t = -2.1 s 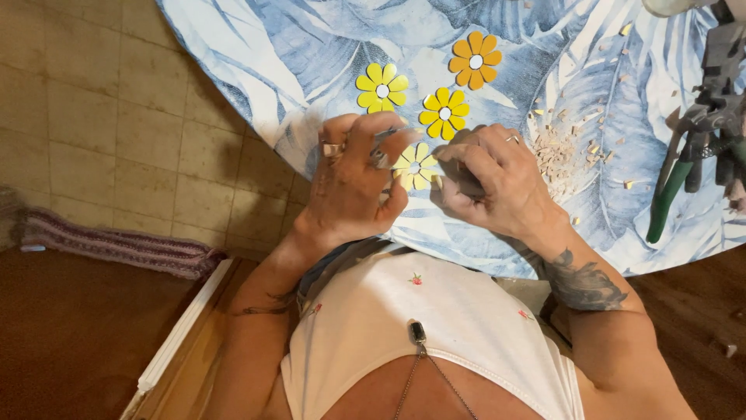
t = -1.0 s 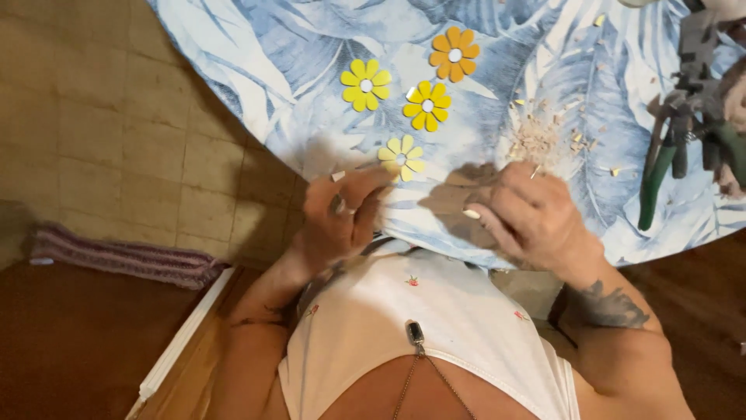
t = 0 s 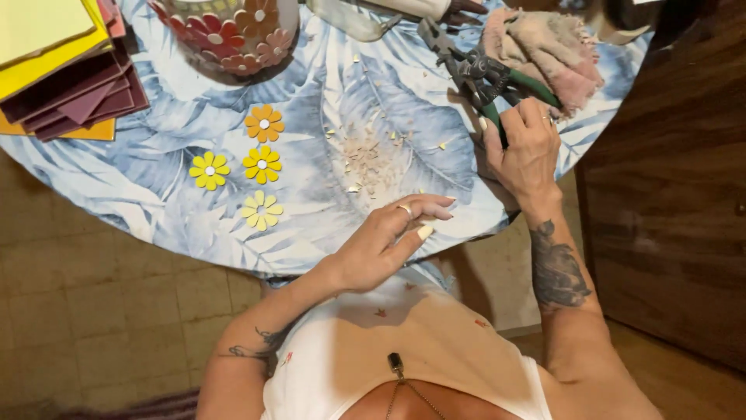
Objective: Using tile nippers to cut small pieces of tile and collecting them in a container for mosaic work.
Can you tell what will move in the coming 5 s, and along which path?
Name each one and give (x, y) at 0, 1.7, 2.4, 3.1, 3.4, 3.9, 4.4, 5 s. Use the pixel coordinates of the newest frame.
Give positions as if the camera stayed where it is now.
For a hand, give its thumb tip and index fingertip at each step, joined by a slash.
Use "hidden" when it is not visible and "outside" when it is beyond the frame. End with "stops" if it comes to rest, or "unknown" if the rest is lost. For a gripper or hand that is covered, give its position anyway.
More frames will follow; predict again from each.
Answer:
right hand: (488, 119)/(506, 129) (434, 182)/(439, 180) (410, 202)/(412, 197) (368, 191)/(363, 183) (344, 192)/(327, 193) (357, 201)/(359, 189) (343, 219)/(338, 223) (343, 205)/(347, 203)

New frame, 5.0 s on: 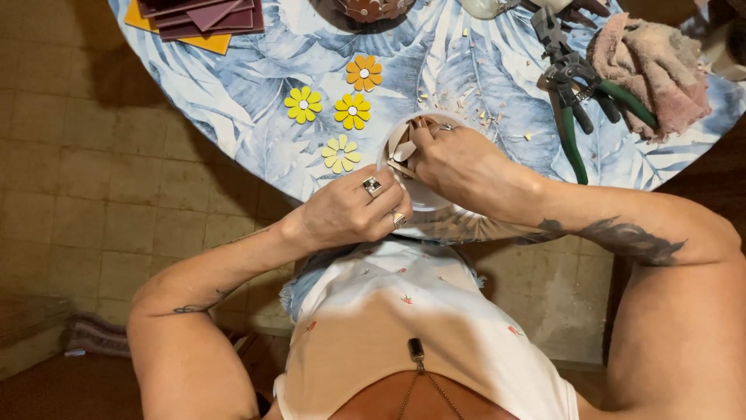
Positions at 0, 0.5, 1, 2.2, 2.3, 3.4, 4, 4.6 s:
clear plastic tub of tile scraps: (424, 159) (426, 157) (429, 156) (424, 159) (425, 160) (424, 162) (425, 168) (408, 183)
left hand: (402, 191)/(395, 200) (400, 189)/(397, 196) (400, 190)/(397, 197) (395, 191)/(391, 200) (391, 188)/(389, 199) (403, 199)/(394, 202) (412, 213)/(409, 212) (415, 225)/(387, 172)
right hand: (429, 159)/(430, 160) (416, 150)/(415, 148) (402, 149)/(402, 152) (468, 159)/(466, 152) (477, 161)/(474, 146) (426, 196)/(442, 205) (461, 160)/(477, 135) (460, 171)/(445, 155)

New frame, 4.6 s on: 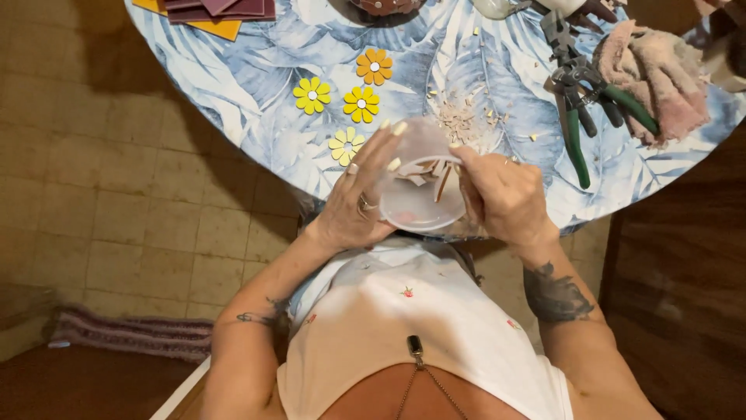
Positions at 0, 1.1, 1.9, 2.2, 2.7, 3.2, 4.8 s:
clear plastic tub of tile scraps: (420, 177) (445, 170) (440, 168) (439, 168) (441, 170) (444, 175) hidden
left hand: (425, 219)/(403, 164) (441, 227)/(432, 168) (436, 223)/(424, 170) (432, 223)/(421, 173) (443, 227)/(430, 169) (451, 224)/(436, 162) unknown
right hand: (471, 168)/(458, 151) (424, 229)/(411, 197) (417, 200)/(419, 167) (411, 202)/(412, 168) (428, 186)/(426, 178) (436, 167)/(435, 161) (518, 182)/(527, 174)

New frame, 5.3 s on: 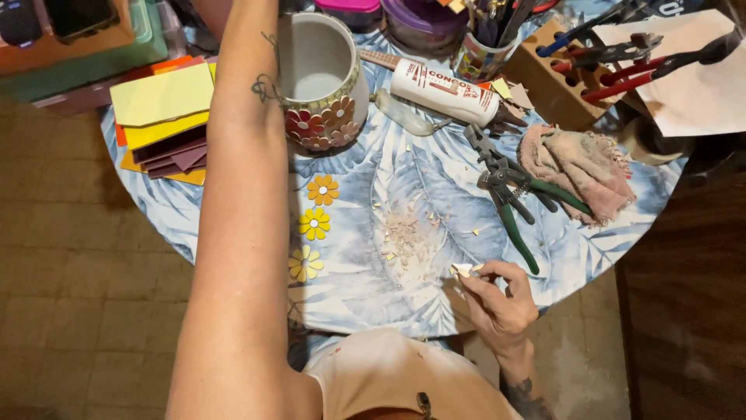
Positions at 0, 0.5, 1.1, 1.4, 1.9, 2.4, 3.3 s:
green-handled tile nippers: (516, 196) (516, 196) (516, 196) (516, 196) (554, 206) (530, 246) (475, 270)
small white tile piece: (462, 271) (445, 303) (415, 344) (409, 349) (391, 299) (412, 299) (395, 282)
left hand: (367, 59)/(343, 65) (416, 260)/(413, 261) (413, 342)/(420, 338) (405, 352)/(421, 341) (389, 299)/(390, 291) (407, 299)/(408, 289) (384, 285)/(385, 268)
right hand: (465, 280)/(467, 276) (452, 312)/(444, 319) (425, 353)/(422, 350) (503, 240)/(525, 228) (572, 240)/(575, 245) (531, 280)/(540, 287) (474, 301)/(469, 269)

